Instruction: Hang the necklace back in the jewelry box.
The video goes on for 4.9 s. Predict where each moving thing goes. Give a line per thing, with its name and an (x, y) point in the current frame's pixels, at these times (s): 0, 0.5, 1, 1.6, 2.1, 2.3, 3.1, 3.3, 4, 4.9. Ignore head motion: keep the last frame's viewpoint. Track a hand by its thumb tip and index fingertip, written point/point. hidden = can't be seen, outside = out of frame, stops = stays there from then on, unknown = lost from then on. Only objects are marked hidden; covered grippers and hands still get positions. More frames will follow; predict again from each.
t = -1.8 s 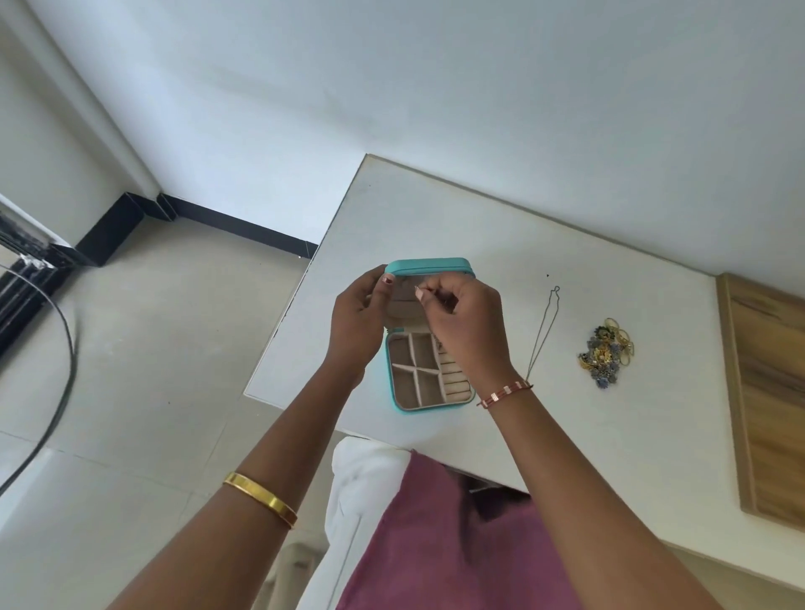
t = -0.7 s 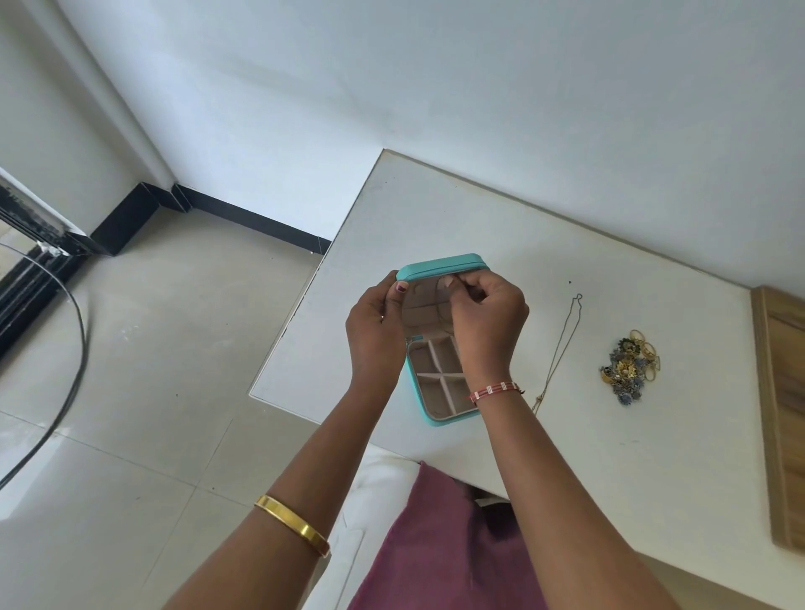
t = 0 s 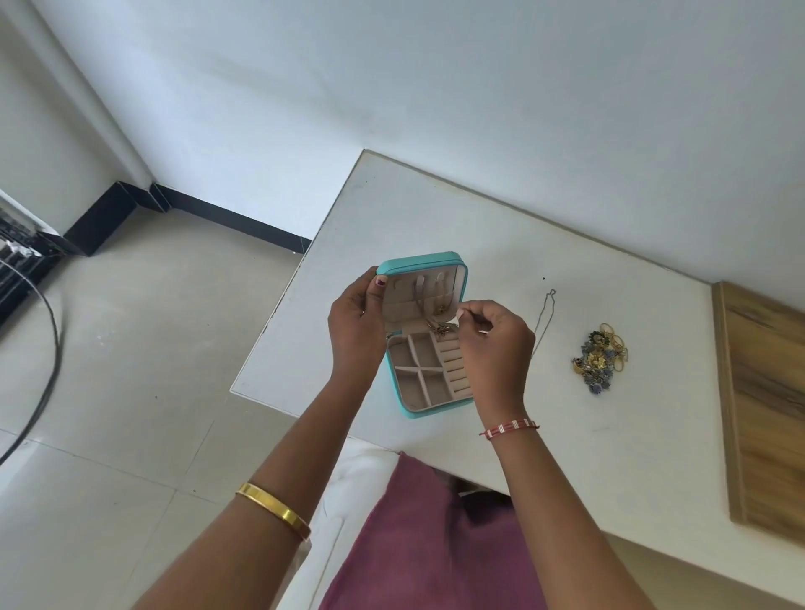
thin chain necklace with silver pendant: (543, 325) (543, 325) (543, 325) (543, 325) (543, 325) (550, 367) (564, 496) (576, 532) (623, 602) (603, 557)
left hand: (374, 276)/(393, 262) (384, 277)/(402, 265) (371, 295)/(394, 283) (501, 376)/(527, 377) (487, 389)/(510, 385) (487, 402)/(506, 394) (572, 437)/(600, 457) (594, 464)/(626, 481) outside/(682, 603) (583, 563)/(627, 545)
right hand: (468, 310)/(460, 304) (466, 321)/(457, 312) (498, 337)/(490, 325) (538, 405)/(535, 397) (516, 404)/(516, 402) (516, 415)/(534, 429) (572, 518)/(588, 539) (573, 565)/(586, 575) (698, 592)/outside outside

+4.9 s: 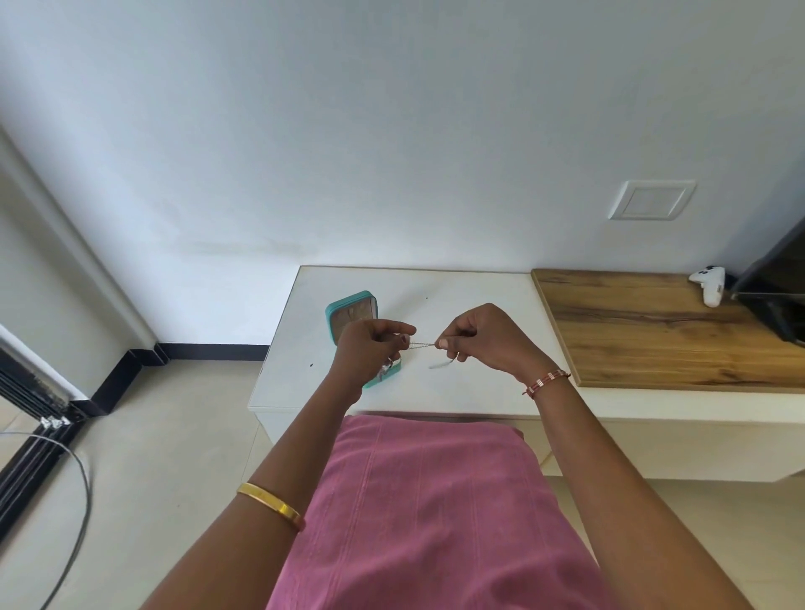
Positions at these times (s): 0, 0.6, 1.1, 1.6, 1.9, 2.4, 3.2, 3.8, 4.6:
thin chain necklace with silver pendant: (420, 350) (415, 366) (426, 354) (426, 331) (426, 330) (431, 338) (424, 341) (415, 327) (413, 346)
left hand: (397, 339)/(411, 328) (417, 333)/(432, 326) (405, 336)/(419, 345) (351, 317)/(349, 343) (368, 324)/(372, 341) (410, 340)/(415, 368) (417, 353)/(414, 376) (421, 341)/(414, 377) (407, 343)/(402, 368)
right hand: (442, 342)/(441, 347) (416, 357)/(412, 341) (473, 289)/(487, 314) (498, 292)/(500, 307) (507, 286)/(505, 293) (458, 302)/(449, 273) (429, 304)/(417, 266) (416, 301)/(404, 260) (431, 328)/(410, 299)

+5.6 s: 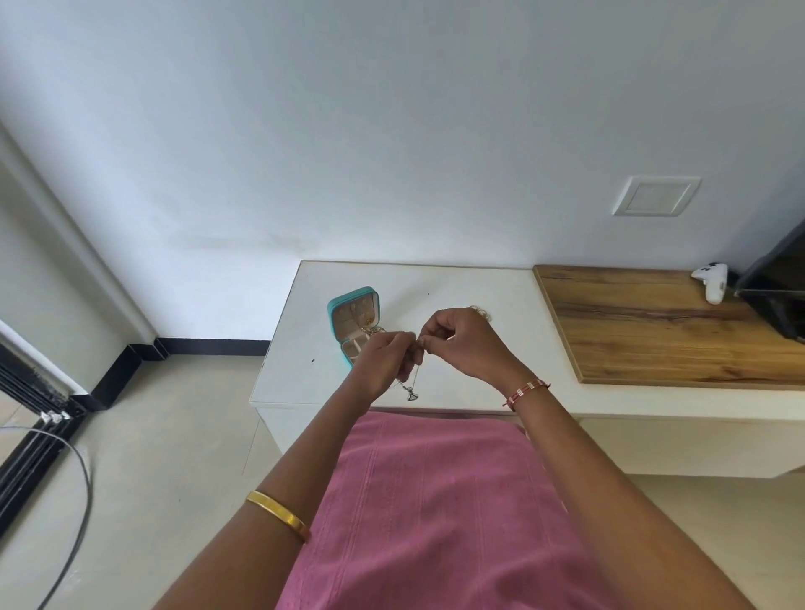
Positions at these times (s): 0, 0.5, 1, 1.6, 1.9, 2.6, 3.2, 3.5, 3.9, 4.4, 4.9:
thin chain necklace with silver pendant: (415, 367) (423, 366) (413, 363) (416, 329) (411, 331) (384, 341) (398, 334) (388, 333) (361, 336) stops
left hand: (409, 332)/(420, 362) (420, 342)/(434, 335) (395, 331)/(399, 346) (382, 320)/(381, 338) (393, 323)/(398, 326) (359, 335)/(374, 342) (338, 324)/(328, 309) (330, 316)/(334, 309) (350, 313)/(362, 315) (352, 318)/(361, 318) (354, 319)/(361, 309)
right hand: (421, 340)/(421, 345) (422, 335)/(425, 340) (434, 337)/(431, 351) (452, 314)/(464, 332) (430, 318)/(423, 315) (396, 323)/(396, 323) (397, 313)/(394, 313) (379, 318)/(378, 318) (354, 315)/(353, 316) (360, 305)/(359, 310) (369, 307)/(366, 308)

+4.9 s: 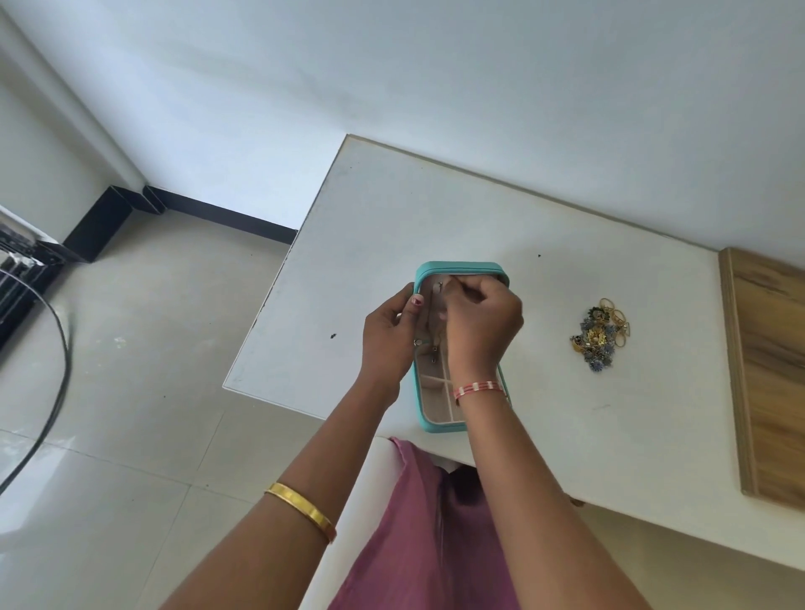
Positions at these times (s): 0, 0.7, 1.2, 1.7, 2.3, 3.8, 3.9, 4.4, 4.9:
thin chain necklace with silver pendant: (430, 322) (435, 330) (434, 323) (432, 325) (428, 321) (437, 329) (436, 329) (439, 329) (449, 331)
left hand: (417, 294)/(434, 280) (415, 298)/(426, 287) (415, 301)/(428, 288) (414, 301)/(426, 286) (411, 301)/(419, 290) (418, 305)/(429, 288) (419, 305)/(430, 287) (417, 304)/(425, 289) (422, 303)/(431, 285)
right hand: (450, 281)/(443, 282) (469, 308)/(470, 299) (439, 341)/(444, 339) (431, 338)/(438, 339) (496, 343)/(492, 334) (439, 345)/(450, 341) (423, 345)/(441, 337) (446, 334)/(445, 321) (443, 363)/(452, 356)

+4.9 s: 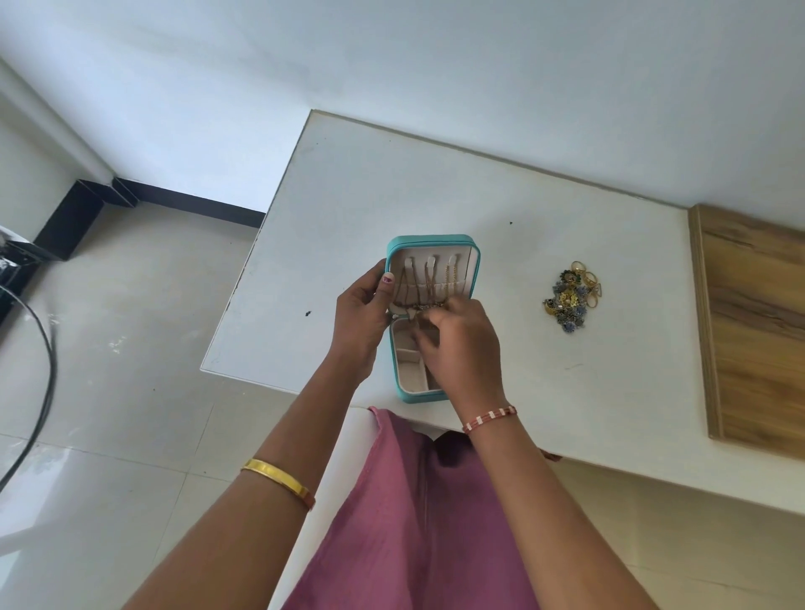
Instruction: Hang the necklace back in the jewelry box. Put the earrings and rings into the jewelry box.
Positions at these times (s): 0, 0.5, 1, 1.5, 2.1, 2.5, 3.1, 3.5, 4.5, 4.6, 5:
teal jewelry box: (433, 317) (431, 316) (432, 317) (433, 318) (434, 318) (432, 312) (441, 296) stops
thin chain necklace with silver pendant: (409, 296) (407, 292) (424, 270) stops
silver dangling earring: hidden hidden hidden hidden hidden hidden hidden (577, 325) (574, 330) (568, 344) (554, 356)
left hand: (391, 274)/(400, 256) (391, 276)/(398, 259) (386, 277)/(391, 264) (391, 310)/(390, 288) (393, 321)/(387, 293) (393, 327)/(393, 301) (398, 302)/(394, 277) (385, 324)/(390, 307) (540, 341)/(555, 331) (540, 343)/(553, 333) (537, 365)/(554, 331)
right hand: (417, 332)/(426, 325) (428, 318)/(432, 315) (465, 317)/(463, 311) (464, 315)/(463, 310) (479, 319)/(479, 310) (474, 318)/(471, 312) (476, 299)/(478, 289) (489, 306)/(494, 295) (560, 334)/(564, 324) (557, 343)/(557, 337) (558, 345)/(555, 344)

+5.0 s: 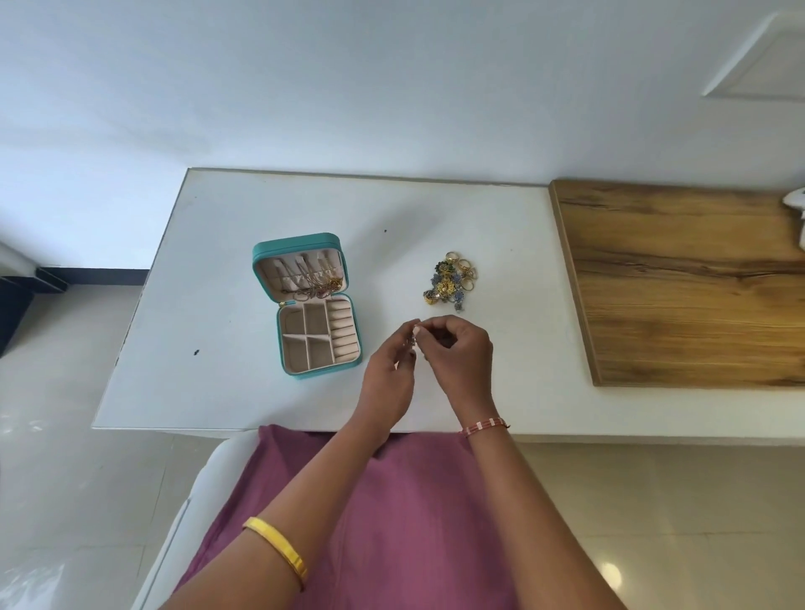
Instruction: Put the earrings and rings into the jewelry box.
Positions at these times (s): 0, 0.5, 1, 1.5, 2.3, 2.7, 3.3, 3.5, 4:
silver dangling earring: (414, 340) (401, 331) (385, 340) (399, 334) (402, 346) (388, 359) (356, 365) (347, 365) (322, 367)
silver dangling earring: hidden hidden hidden hidden (443, 302) (428, 320) (388, 348) (375, 350) (339, 358)
left hand: (408, 352)/(420, 318) (393, 326)/(406, 335) (369, 348)/(391, 343) (401, 329)/(405, 335) (405, 327)/(409, 323) (393, 340)/(402, 326) (364, 340)/(369, 324) (356, 342)/(360, 327) (332, 343)/(332, 329)
right hand: (420, 330)/(417, 329) (412, 319)/(402, 322) (407, 320)/(388, 306) (413, 324)/(410, 320) (454, 310)/(453, 308) (438, 310)/(432, 308) (395, 326)/(384, 334) (381, 328)/(372, 336) (346, 335)/(336, 318)

